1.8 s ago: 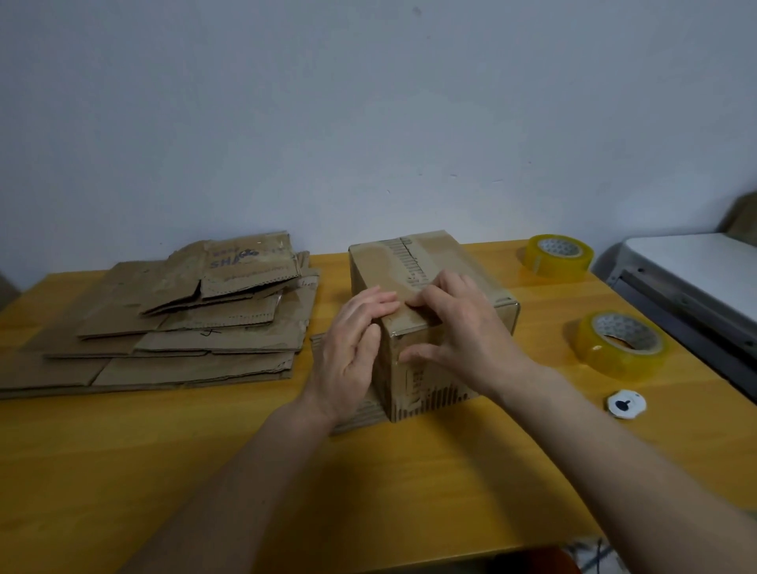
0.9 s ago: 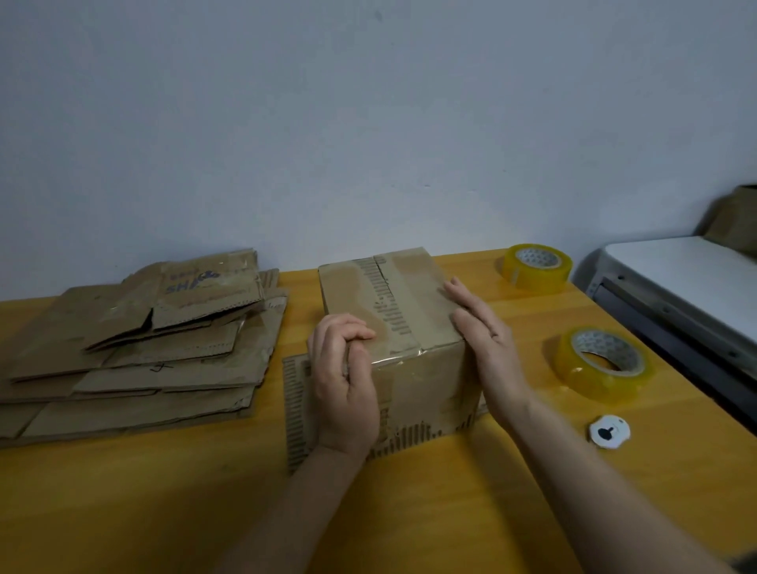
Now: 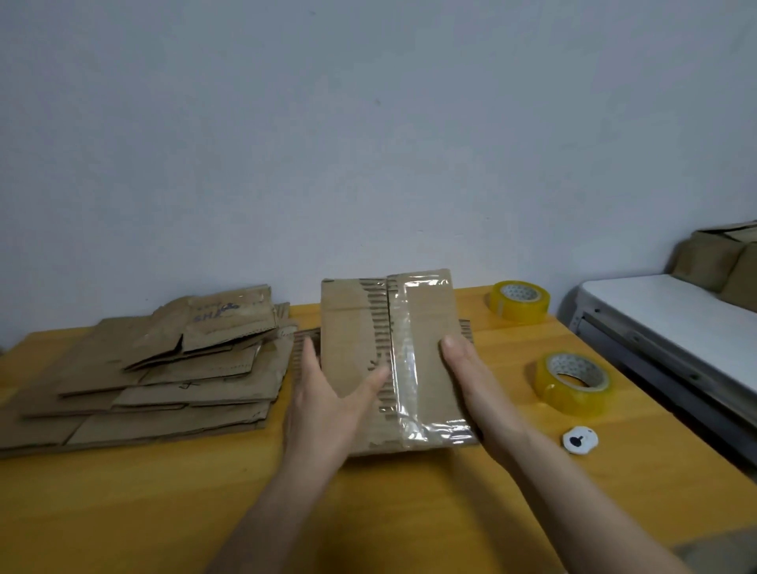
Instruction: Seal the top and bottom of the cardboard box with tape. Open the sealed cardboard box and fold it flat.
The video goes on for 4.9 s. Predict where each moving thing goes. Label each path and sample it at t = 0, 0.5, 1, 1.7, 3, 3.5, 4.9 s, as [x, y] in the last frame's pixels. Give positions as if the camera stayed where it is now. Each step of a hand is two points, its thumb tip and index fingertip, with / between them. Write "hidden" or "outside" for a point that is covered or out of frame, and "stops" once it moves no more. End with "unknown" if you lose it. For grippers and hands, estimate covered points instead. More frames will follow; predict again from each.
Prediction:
cardboard box with red print: [393, 365] [378, 370] [405, 354] [418, 381] outside outside outside
left hand: [394, 371]/[304, 323] [316, 322]/[340, 335] [378, 437]/[355, 392] [342, 334]/[316, 364] outside outside [155, 342]/[153, 351]
right hand: [440, 334]/[430, 321] [467, 319]/[431, 337] [468, 390]/[462, 365] [475, 326]/[465, 320] [87, 346]/[86, 346] outside [264, 363]/[263, 334]

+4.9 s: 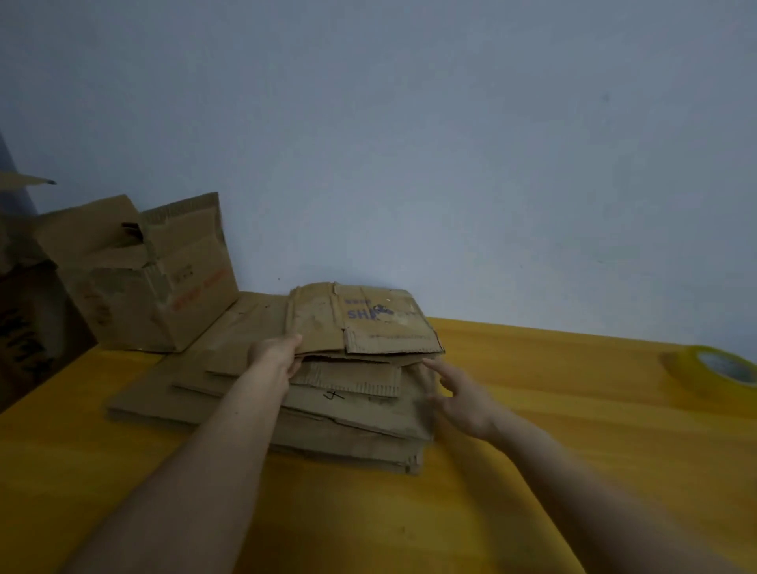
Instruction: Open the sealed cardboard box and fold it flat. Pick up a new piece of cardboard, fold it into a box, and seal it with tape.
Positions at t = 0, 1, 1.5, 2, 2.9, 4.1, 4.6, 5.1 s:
small cardboard box with blue lettering: [361, 321] [560, 418] [569, 426] [589, 450] [594, 500] [568, 469] [590, 494] [579, 507]
left hand: [303, 337]/[297, 344] [622, 397]/[541, 365] [546, 419]/[559, 417] [528, 377]/[519, 354] [545, 460]/[546, 404] [514, 444]/[517, 453] unknown
right hand: [426, 395]/[421, 356] [615, 501]/[572, 449] [602, 464]/[601, 485] [671, 473]/[684, 472] [700, 463]/[717, 406] [669, 442]/[663, 424] [673, 439]/[663, 420] [687, 465]/[668, 440]

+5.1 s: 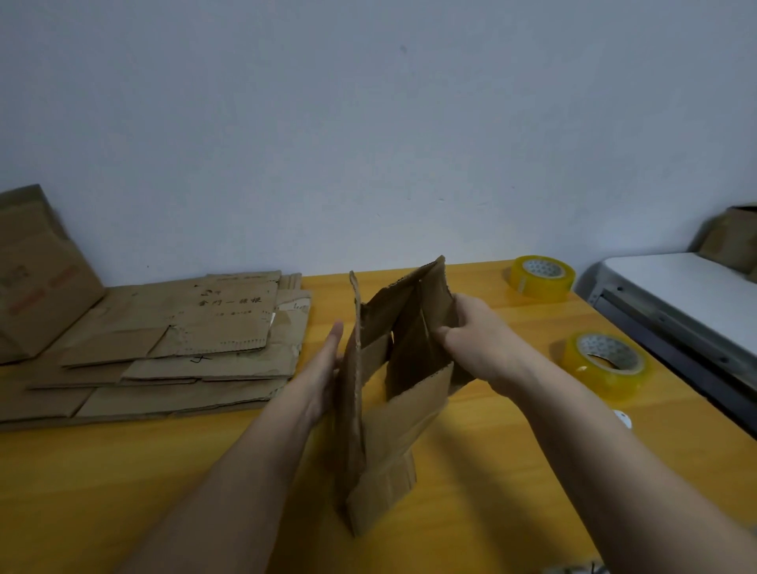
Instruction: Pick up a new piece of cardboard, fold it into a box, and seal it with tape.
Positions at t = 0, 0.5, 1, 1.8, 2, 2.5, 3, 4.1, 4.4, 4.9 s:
small cardboard box with blue lettering: [396, 391] [401, 404] [398, 415] [416, 402] [416, 398] [417, 403] [410, 398] [420, 413] [417, 421] [431, 419]
left hand: [345, 331]/[356, 359] [358, 332]/[371, 364] [355, 363]/[364, 384] [360, 349]/[357, 342] [370, 350]/[325, 292] [418, 380]/[359, 299] [400, 380]/[362, 309] [449, 459]/[411, 363] [417, 448]/[413, 339] [470, 435]/[423, 331]
right hand: [431, 332]/[421, 318] [439, 337]/[422, 320] [433, 342]/[420, 333] [454, 359]/[440, 356] [452, 343]/[456, 346] [458, 343]/[447, 330] [386, 366]/[396, 290] [425, 359]/[428, 330] [427, 366]/[416, 346] [460, 353]/[443, 347]

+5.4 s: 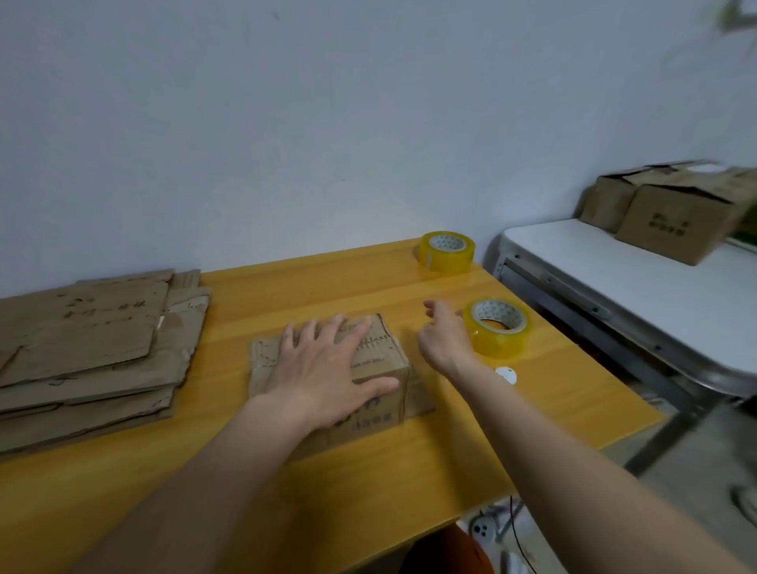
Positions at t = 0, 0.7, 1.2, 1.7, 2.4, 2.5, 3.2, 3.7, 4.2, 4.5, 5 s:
small cardboard box with blue lettering: [337, 385] [327, 379] [264, 410] stops
roll of yellowish packing tape: [497, 327] [423, 285] [344, 311] [326, 301] [306, 306] [300, 308] [317, 299] [355, 295] [344, 300] [364, 295] [352, 295]
left hand: [397, 376]/[369, 311] [373, 348]/[358, 310] [310, 327]/[295, 290] [279, 312]/[281, 321] [206, 336]/[218, 340] [200, 342]/[206, 343] [237, 340]/[249, 351] [260, 324]/[269, 334] [255, 339]/[262, 340] [257, 335]/[263, 341] [235, 356]/[246, 357]
right hand: [428, 324]/[428, 305] [417, 315]/[422, 295] [335, 322]/[347, 304] [349, 317]/[368, 234] [335, 295]/[341, 267] [327, 297]/[336, 266] [345, 284]/[347, 299] [373, 279]/[382, 296] [356, 285]/[366, 305] [374, 271]/[388, 273] [370, 278]/[371, 271]

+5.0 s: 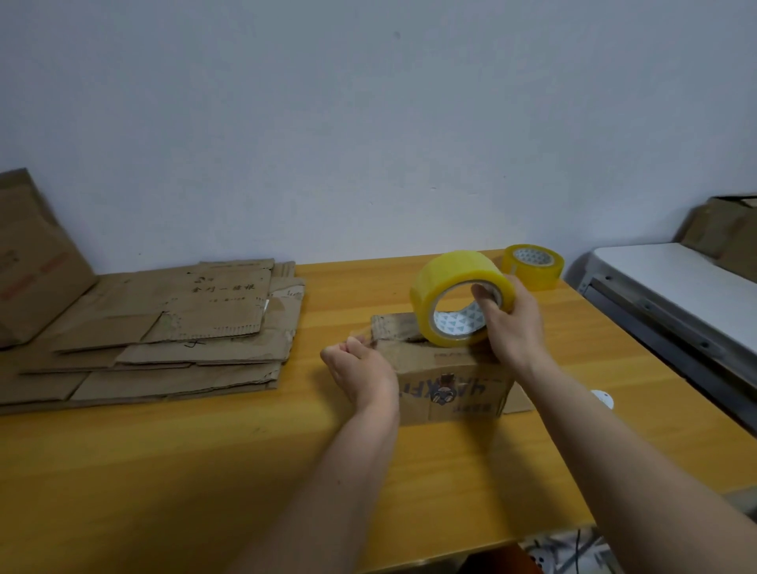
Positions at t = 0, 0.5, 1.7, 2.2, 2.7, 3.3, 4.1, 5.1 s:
small cardboard box with blue lettering: [440, 373] [440, 373] [438, 371] [452, 372] [453, 364] [434, 348] [434, 330] [443, 331]
roll of yellowish packing tape: [461, 298] [443, 300] [467, 299] [488, 298] [552, 320] [523, 355] [462, 417] [465, 416]
small white box cutter: [603, 399] [603, 399] [603, 399] [603, 399] [603, 399] [603, 399] [603, 399] [581, 402]
left hand: [342, 342]/[350, 345] [367, 358]/[375, 362] [430, 381]/[391, 301] [474, 387]/[440, 294] [472, 383]/[437, 301] [439, 356]/[456, 301] [428, 319]/[446, 310] [464, 362]/[448, 310]
right hand: [476, 284]/[476, 277] [459, 297]/[463, 301] [488, 295]/[495, 292] [504, 299]/[509, 293] [582, 316]/[577, 296] [526, 352]/[531, 339] [458, 370]/[444, 403] [588, 398]/[571, 384]

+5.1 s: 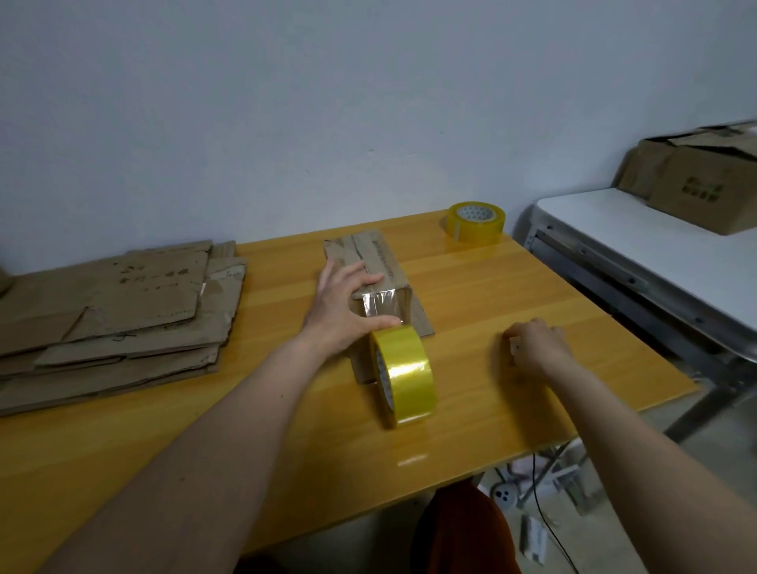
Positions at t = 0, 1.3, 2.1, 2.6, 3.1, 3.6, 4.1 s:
roll of yellowish packing tape: [402, 374] [397, 375] [395, 372] [395, 373] [387, 378] [360, 384] [355, 383]
small white box cutter: [516, 347] [384, 305] [387, 301] [468, 345] stops
left hand: [398, 322]/[381, 273] [384, 326]/[386, 327] [379, 325]/[380, 325] [380, 325]/[379, 325] [370, 329]/[364, 328] [349, 337]/[340, 333] [338, 336]/[306, 301]
right hand: [521, 342]/[508, 332] [393, 307]/[383, 293] [393, 304]/[387, 294] [471, 332]/[477, 324] [380, 294]/[369, 270] [355, 324]/[365, 334] [347, 314]/[357, 334]

